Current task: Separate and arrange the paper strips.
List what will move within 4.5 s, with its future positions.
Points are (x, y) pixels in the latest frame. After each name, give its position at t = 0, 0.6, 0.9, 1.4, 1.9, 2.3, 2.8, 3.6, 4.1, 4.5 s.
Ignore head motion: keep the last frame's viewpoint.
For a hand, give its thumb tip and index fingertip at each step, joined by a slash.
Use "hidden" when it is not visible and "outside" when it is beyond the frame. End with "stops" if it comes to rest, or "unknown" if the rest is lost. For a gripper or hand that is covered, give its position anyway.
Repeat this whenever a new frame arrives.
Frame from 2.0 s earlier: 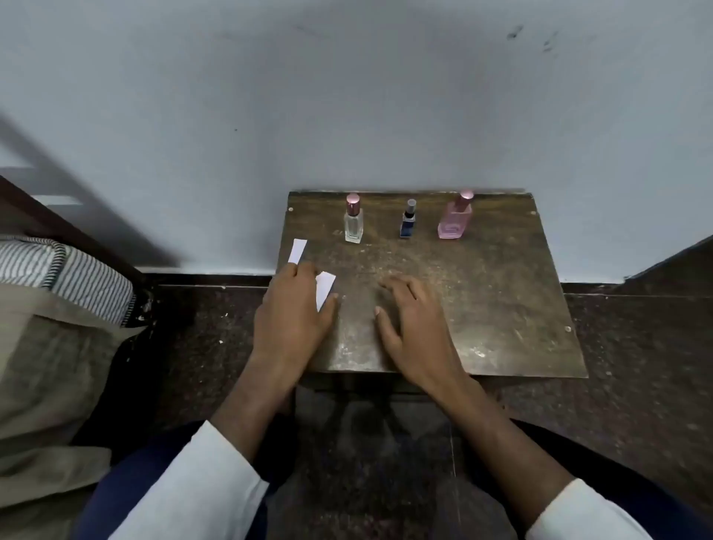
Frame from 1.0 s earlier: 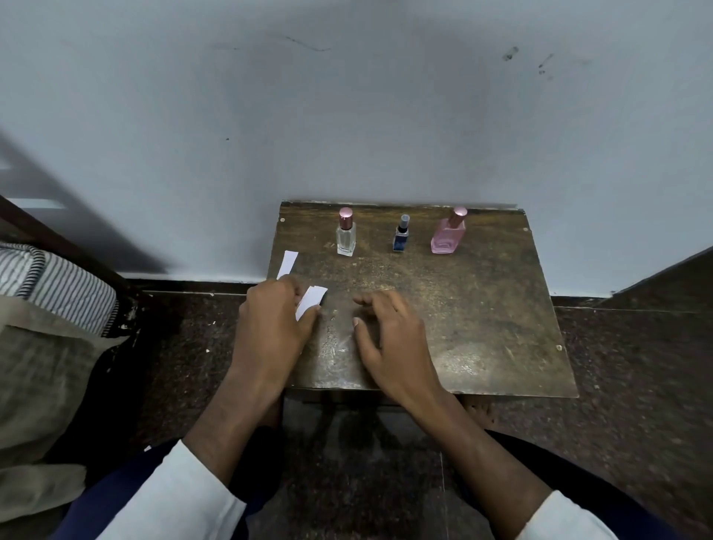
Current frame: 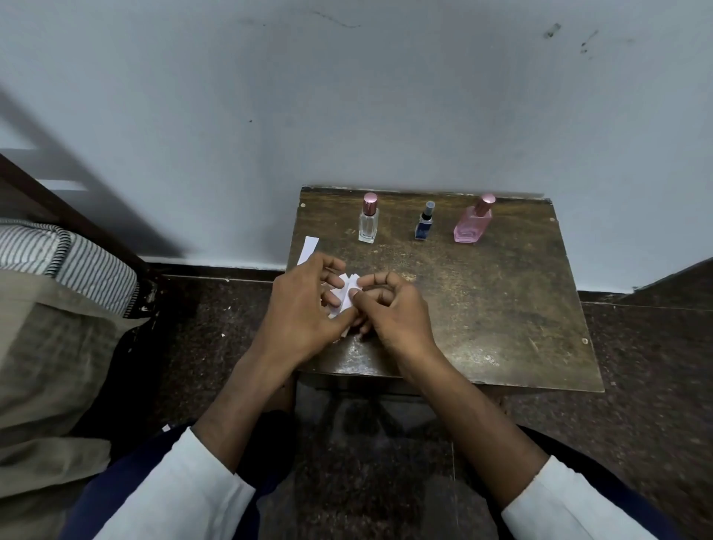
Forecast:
white paper strip: hidden (364, 303) (377, 284) (397, 287) (484, 247) (431, 276) (395, 300) (379, 320) (384, 317) (384, 312)
stack of white paper strips: (341, 298) (347, 312) (351, 314) (352, 321) (349, 322) (329, 307) (331, 295) (324, 289) (299, 315) (299, 315)
left hand: (362, 306)/(344, 270) (350, 284)/(356, 268) (361, 278)/(361, 276) (369, 289)/(367, 292) (365, 297)/(360, 298) (332, 282)/(335, 275) (351, 297)/(331, 278) (341, 283)/(318, 265) (358, 274)/(357, 260) (358, 232)/(354, 202)
right hand: (355, 293)/(360, 288) (369, 291)/(353, 279) (364, 290)/(363, 271) (374, 287)/(372, 279) (467, 239)/(464, 243) (417, 271)/(412, 258) (415, 283)/(393, 269) (378, 306)/(373, 294) (379, 303)/(372, 288) (394, 253)/(395, 232)

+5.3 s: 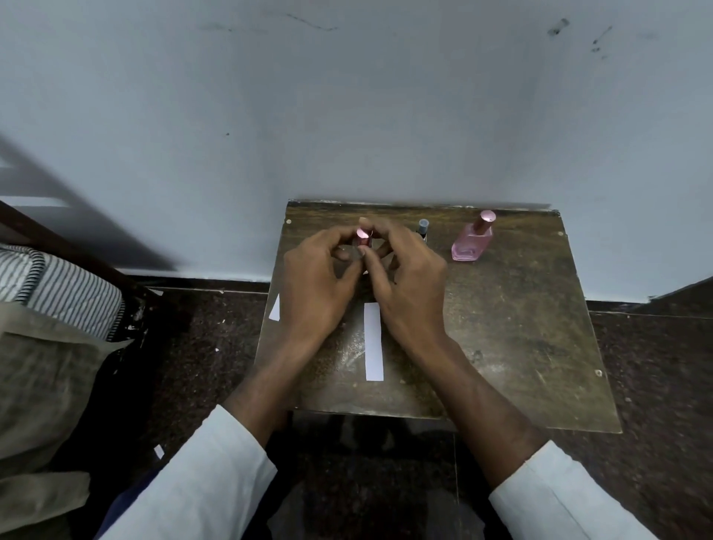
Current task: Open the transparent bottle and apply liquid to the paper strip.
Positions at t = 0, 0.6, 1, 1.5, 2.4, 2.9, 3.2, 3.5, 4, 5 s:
white paper strip: (373, 342) (373, 342) (373, 342) (373, 342) (373, 342) (377, 358) (397, 390) (397, 514) outside outside
clear glass spray bottle: (363, 263) (366, 280) (383, 282) (394, 288) (434, 319) (474, 414) (492, 486) outside outside outside
metallic pink bottle cap: (363, 237) (425, 287) (430, 294) stops
left hand: (361, 254)/(361, 229) (373, 284)/(363, 248) (390, 288)/(382, 253) (402, 294)/(391, 254) (373, 294)/(381, 274) (377, 309)/(372, 311) (381, 350)/(377, 349) (375, 474)/(367, 464) outside/(383, 539) (366, 530)/(353, 522)
right hand: (370, 248)/(371, 220) (424, 295)/(425, 278) (432, 301)/(429, 287) (421, 295)/(431, 261) (412, 326)/(422, 300) (451, 409)/(459, 362) (464, 478)/(481, 424) outside outside outside

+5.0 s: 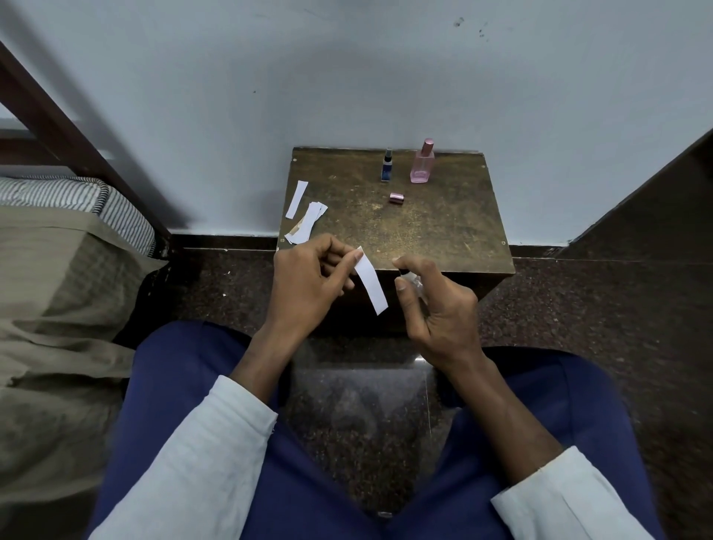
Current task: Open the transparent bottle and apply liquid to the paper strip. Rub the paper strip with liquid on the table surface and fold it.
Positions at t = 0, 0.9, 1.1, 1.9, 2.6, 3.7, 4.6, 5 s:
white paper strip: (372, 281) (364, 267) (365, 266) (365, 264) (367, 261) (368, 252) stops
clear glass spray bottle: (416, 287) (431, 296) (432, 296) (440, 299) (435, 277) (387, 221) (350, 166) (349, 166)
left hand: (359, 249)/(352, 255) (351, 240)/(347, 243) (353, 239)/(347, 243) (352, 238)/(347, 241) (355, 244)/(351, 249) (359, 240)/(357, 244) stops
right hand: (406, 275)/(403, 262) (423, 284)/(418, 268) (426, 286)/(421, 268) (431, 289)/(428, 272) (418, 275)/(433, 263) (384, 223)/(390, 203) (349, 168)/(354, 154) (370, 171)/(368, 170)

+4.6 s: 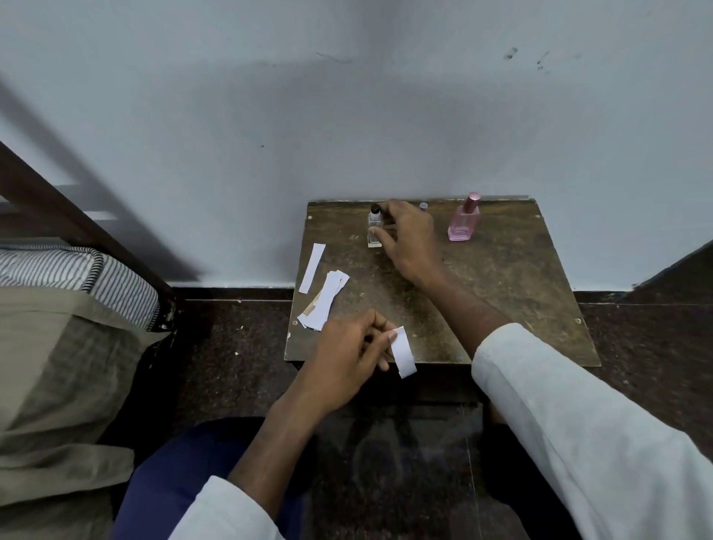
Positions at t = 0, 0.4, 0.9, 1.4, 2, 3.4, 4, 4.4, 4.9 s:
white paper strip: (402, 352) (407, 351) (428, 431) (441, 363) (438, 374) (458, 418) (469, 410) (471, 434) (472, 430)
left hand: (391, 332)/(390, 333) (394, 336)/(395, 337) (431, 404)/(422, 397) (421, 401)/(423, 397) (385, 385)/(391, 374) (371, 369)/(371, 369) (377, 363)/(378, 344) (387, 374)/(365, 304) (397, 399)/(379, 322)
right hand: (374, 229)/(380, 213) (403, 246)/(401, 243) (432, 404)/(432, 392) (463, 341)/(461, 329) (473, 374)/(471, 366) (489, 434)/(500, 425) (475, 412)/(487, 410) (488, 410)/(496, 412) (491, 405)/(496, 409)

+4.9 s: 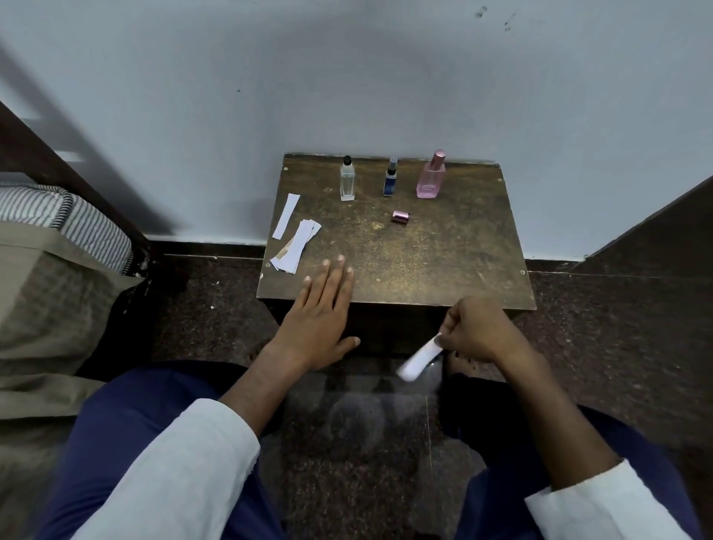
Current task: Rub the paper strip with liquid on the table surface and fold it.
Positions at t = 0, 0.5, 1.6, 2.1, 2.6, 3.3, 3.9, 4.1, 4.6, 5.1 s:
white paper strip: (421, 359) (423, 363) (409, 331) (421, 304) (511, 274) (402, 335) (386, 303) (383, 310) (378, 278) (376, 269)
left hand: (359, 334)/(346, 265) (364, 337)/(348, 262) (359, 285)/(338, 243) (359, 285)/(339, 243) (359, 284)/(339, 244) (361, 284)/(339, 243) (388, 310)/(385, 294) (388, 309)/(380, 300) (363, 264)/(364, 275) (367, 273)/(372, 276)
right hand: (440, 338)/(442, 340) (434, 345)/(441, 344) (418, 334)/(426, 332) (447, 295)/(454, 292) (439, 292)/(445, 283) (410, 332)/(415, 332) (396, 303)/(397, 287) (389, 305)/(394, 283) (413, 287)/(421, 252) (406, 286)/(422, 250)

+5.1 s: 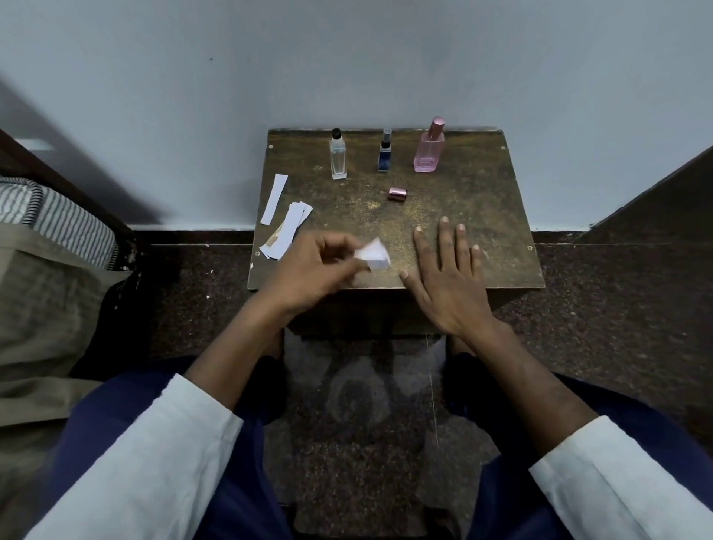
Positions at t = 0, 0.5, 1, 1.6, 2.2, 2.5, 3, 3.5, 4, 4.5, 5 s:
white paper strip: (373, 254) (381, 284) (393, 252) (375, 214) (379, 277) (389, 277) (366, 255) (359, 247) (360, 245) (363, 237) (441, 173)
left hand: (363, 258)/(369, 261) (376, 267)/(366, 279) (379, 260)/(365, 264) (373, 254)/(363, 255) (379, 266)/(367, 271) (378, 258)/(374, 261) (348, 230)/(345, 232) (341, 221)/(338, 223) (340, 220)/(338, 225) (336, 218)/(333, 221) (318, 213)/(326, 226)
right hand: (407, 269)/(422, 229) (405, 269)/(422, 229) (406, 270)/(422, 231) (406, 268)/(421, 230) (406, 267)/(421, 229) (419, 248)/(403, 243) (389, 258)/(364, 276) (380, 274)/(366, 285) (381, 269)/(373, 285) (390, 257)/(384, 273) (407, 234)/(412, 248)

